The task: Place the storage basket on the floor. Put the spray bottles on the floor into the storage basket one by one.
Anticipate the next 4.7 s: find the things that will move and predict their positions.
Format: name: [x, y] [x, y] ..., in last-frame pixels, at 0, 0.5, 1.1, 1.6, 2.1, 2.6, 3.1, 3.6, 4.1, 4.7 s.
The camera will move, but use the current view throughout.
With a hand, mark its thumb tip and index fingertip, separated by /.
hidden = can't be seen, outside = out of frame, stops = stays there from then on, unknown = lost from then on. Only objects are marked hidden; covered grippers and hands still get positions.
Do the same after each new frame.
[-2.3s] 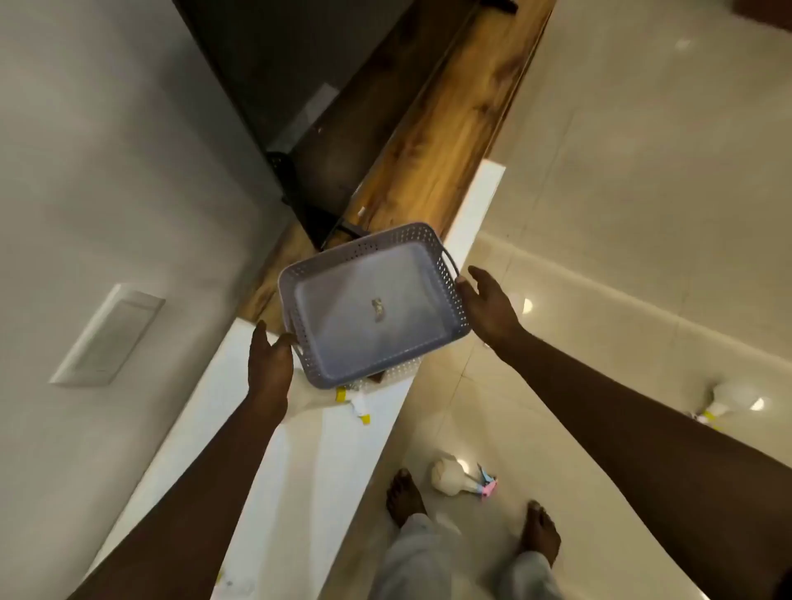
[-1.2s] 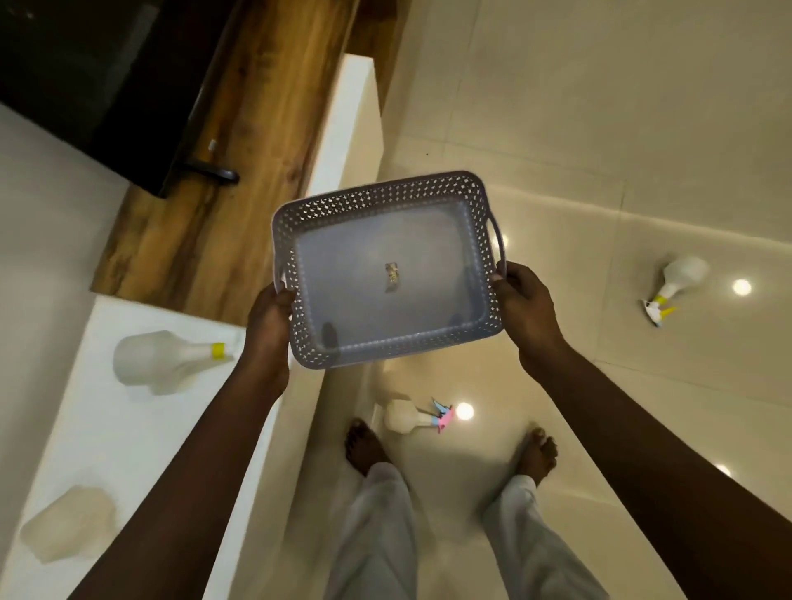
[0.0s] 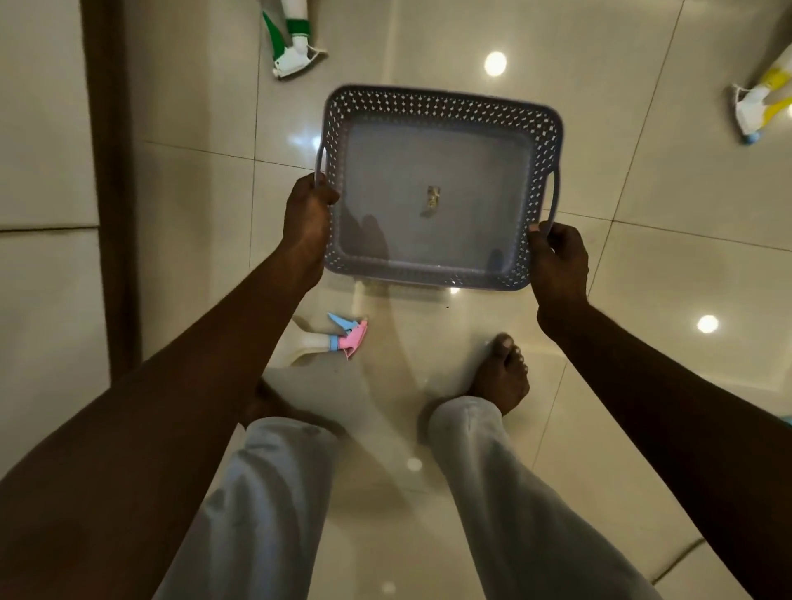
spray bottle with pink head and blue trigger: [309, 343] [309, 343] [309, 343] [317, 309] [376, 167] [371, 142] stops
spray bottle with green collar and trigger: [295, 22] [295, 22] [295, 22] [295, 22] [295, 22] [295, 22] [295, 22] [295, 22] outside outside
left hand: [328, 198]/[337, 190] [303, 224]/[286, 202] [259, 348]/[272, 345] [274, 300]/[275, 289] [349, 163]/[358, 153] [352, 161]/[360, 160] [240, 125]/[250, 110] outside outside outside
right hand: [535, 229]/[538, 227] [543, 236]/[564, 227] [283, 349]/[284, 302] [294, 313]/[320, 293] [374, 148]/[361, 165] [376, 130]/[366, 152] [447, 132]/[444, 129] outside outside outside

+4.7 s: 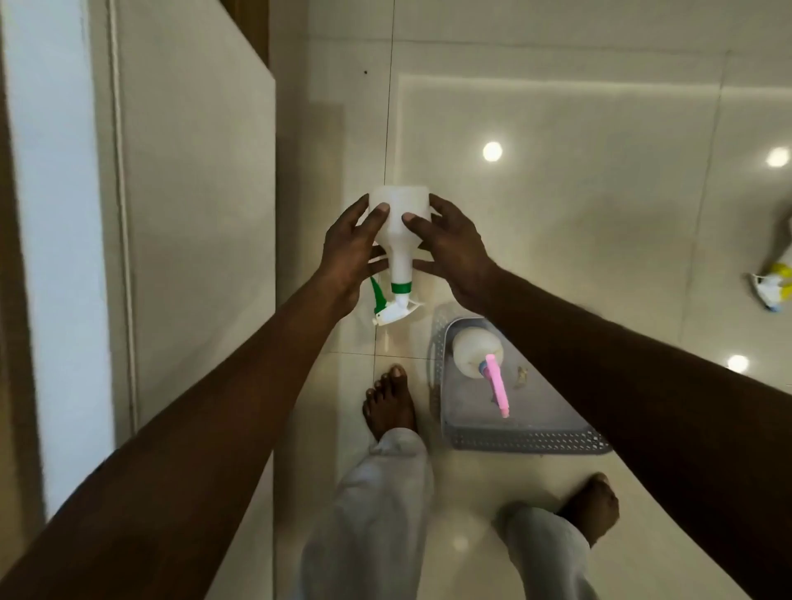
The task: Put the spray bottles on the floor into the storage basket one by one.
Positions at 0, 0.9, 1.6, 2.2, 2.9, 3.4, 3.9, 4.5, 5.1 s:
spray bottle with green collar and trigger: [400, 238] [499, 495] [480, 426] [476, 414] stops
spray bottle with yellow trigger and blue nozzle: [777, 275] [777, 275] [777, 275] [777, 275] [777, 275] [777, 275] [791, 235] [789, 253] [634, 374]
left hand: [385, 210]/[374, 199] [491, 471]/[452, 438] [486, 406]/[481, 417] [485, 397]/[469, 404] [727, 299]/[730, 281] outside outside outside [660, 391]/[633, 358]
right hand: [407, 217]/[426, 201] [512, 486]/[512, 466] [492, 411]/[494, 413] [490, 398]/[491, 406] outside outside outside outside [697, 361]/[676, 344]

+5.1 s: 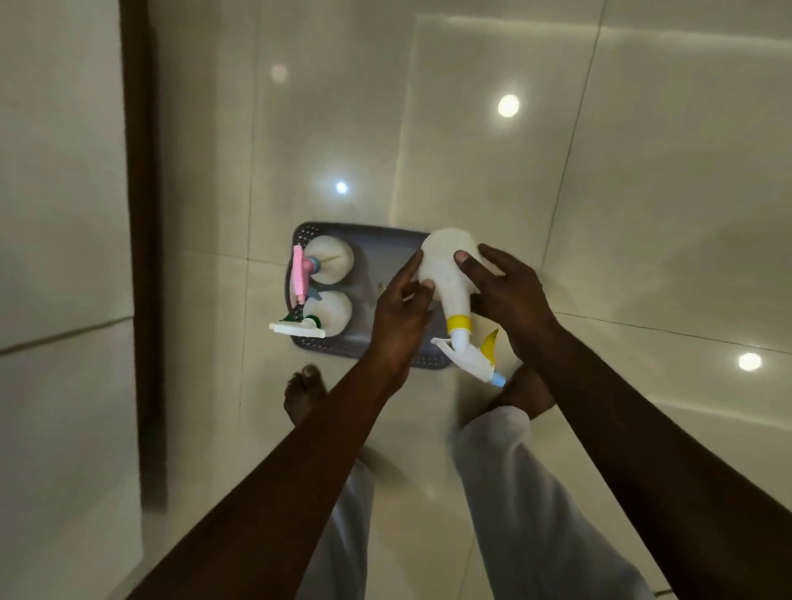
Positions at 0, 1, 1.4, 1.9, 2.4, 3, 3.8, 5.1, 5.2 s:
spray bottle with yellow trigger and blue nozzle: [453, 285] [387, 264] [378, 264] stops
spray bottle with blue head and pink trigger: [754, 542] [754, 542] [754, 542] [754, 542] [754, 542] [754, 542] [757, 553] [376, 347] [374, 338]
left hand: [428, 284]/[419, 255] [367, 271]/[373, 266] [373, 291]/[380, 280] [420, 413]/[427, 387] outside/[662, 568] outside/[738, 592] [767, 576]/[757, 555] [358, 373]/[348, 348] [355, 368]/[342, 347]
right hand: [459, 254]/[476, 249] [372, 247]/[390, 258] [383, 246]/[393, 266] [497, 407]/[492, 401] outside outside outside [363, 370]/[384, 319] [362, 360]/[383, 310]

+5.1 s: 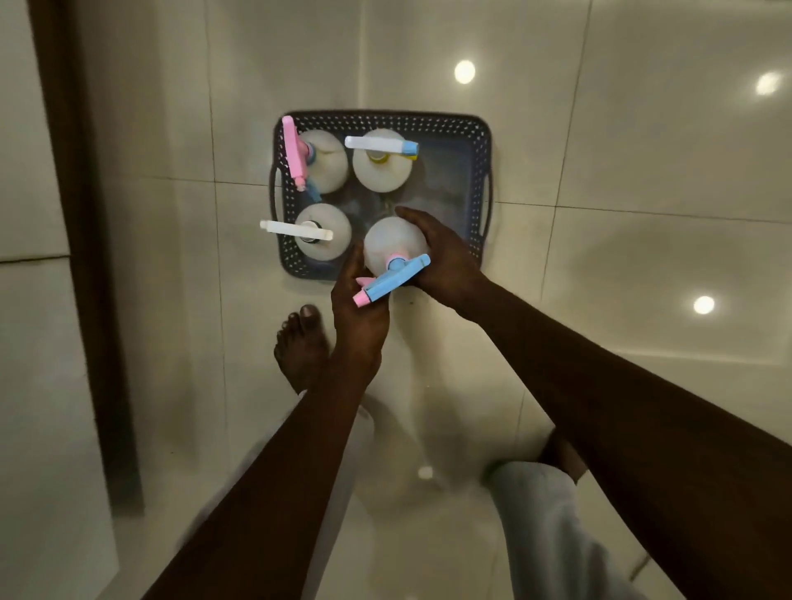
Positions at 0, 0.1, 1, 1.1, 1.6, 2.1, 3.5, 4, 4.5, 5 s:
spray bottle with blue head and pink trigger: [395, 252] [390, 245] [378, 235] stops
spray bottle with yellow collar and yellow nozzle: hidden hidden hidden hidden outside outside outside hidden [175, 299] [494, 237]
left hand: [380, 281]/[360, 258] [373, 278]/[352, 260] [351, 288]/[344, 277] [333, 313]/[324, 300] outside unknown
right hand: [385, 277]/[402, 216] [381, 268]/[398, 210] [409, 286]/[423, 230] [414, 304]/[429, 240] unknown

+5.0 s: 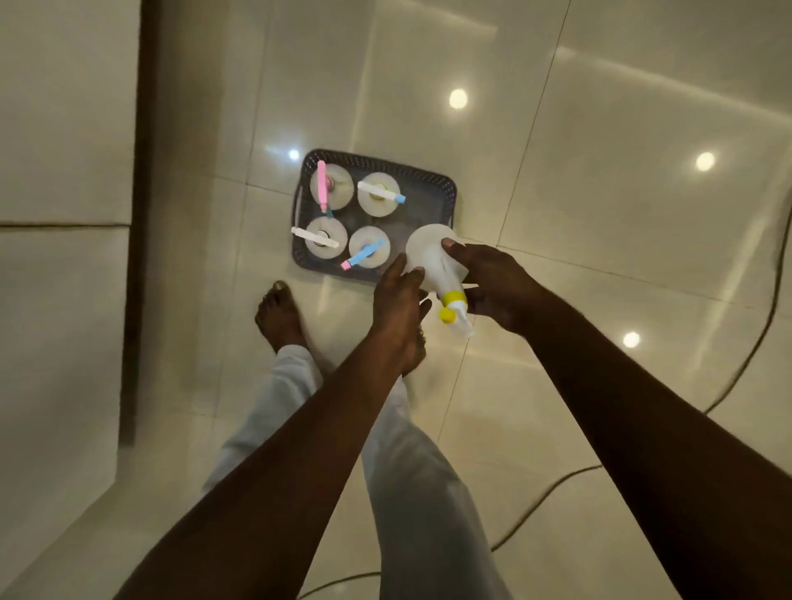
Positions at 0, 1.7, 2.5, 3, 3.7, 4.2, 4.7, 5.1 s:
spray bottle with yellow collar and yellow nozzle: [438, 266] [422, 204] stops
left hand: [422, 273]/[410, 260] [416, 255]/[421, 257] outside outside outside outside outside outside
right hand: [443, 243]/[447, 256] [442, 201]/[442, 210] outside outside outside outside outside outside

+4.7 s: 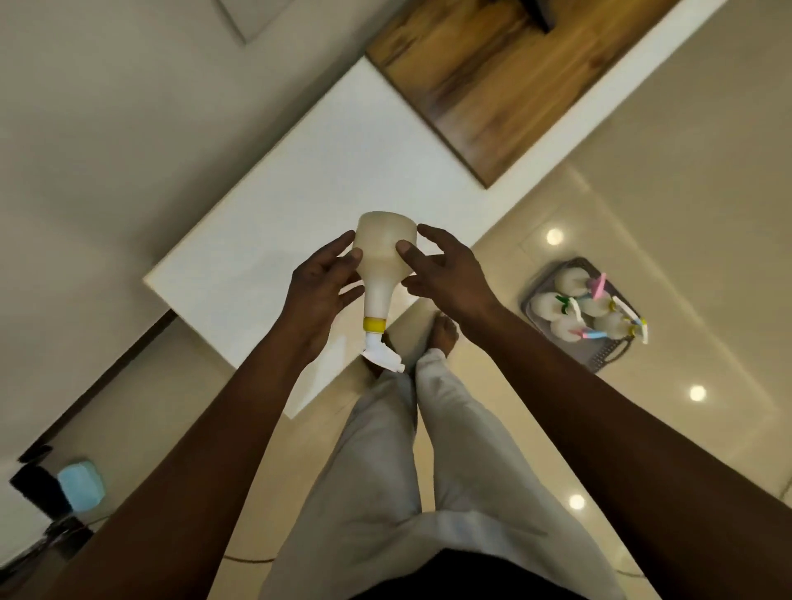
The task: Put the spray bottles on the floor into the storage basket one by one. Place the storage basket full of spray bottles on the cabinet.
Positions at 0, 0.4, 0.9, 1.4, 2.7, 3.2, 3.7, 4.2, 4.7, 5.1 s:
grey plastic storage basket: [582, 314] [582, 314] [582, 314] [582, 314] [582, 314] [582, 314] [582, 314] [585, 314] [642, 327] [758, 359]
spray bottle with pink head and blue trigger: [578, 283] [578, 283] [578, 283] [578, 283] [578, 283] [578, 283] [578, 283] [580, 283] [637, 281] [751, 292]
spray bottle with green collar and trigger: [553, 306] [553, 306] [553, 306] [553, 306] [553, 306] [553, 306] [553, 306] [555, 308] [605, 321] [710, 368]
spray bottle with yellow trigger and blue nozzle: [600, 304] [600, 304] [600, 304] [600, 304] [600, 304] [600, 304] [600, 304] [604, 304] [673, 308] outside
spray bottle with blue head and pink trigger: [572, 328] [572, 328] [572, 328] [572, 328] [572, 328] [572, 328] [572, 328] [576, 330] [635, 348] [769, 401]
spray bottle with yellow collar and yellow nozzle: [619, 324] [619, 324] [619, 324] [619, 324] [619, 324] [619, 324] [619, 324] [623, 325] [702, 336] outside
spray bottle with yellow collar and white head: [382, 272] [531, 328] [674, 414] [677, 400] [595, 351] [596, 351] [596, 351] [598, 353] [670, 377] outside
left hand: [356, 253]/[354, 235] [536, 299]/[527, 280] [697, 389]/[680, 374] [693, 388]/[679, 381] [594, 348]/[590, 349] [558, 342]/[560, 342] [559, 285]/[553, 279] [555, 284]/[559, 287] [602, 286]/[606, 289] [703, 315]/[698, 319]
right hand: [400, 241]/[418, 228] [586, 307]/[576, 311] [733, 409]/[704, 406] [710, 396]/[697, 394] [607, 348]/[596, 351] [628, 359]/[619, 363] [626, 354]/[622, 352] [629, 352]/[624, 350] [715, 374]/[712, 372] outside

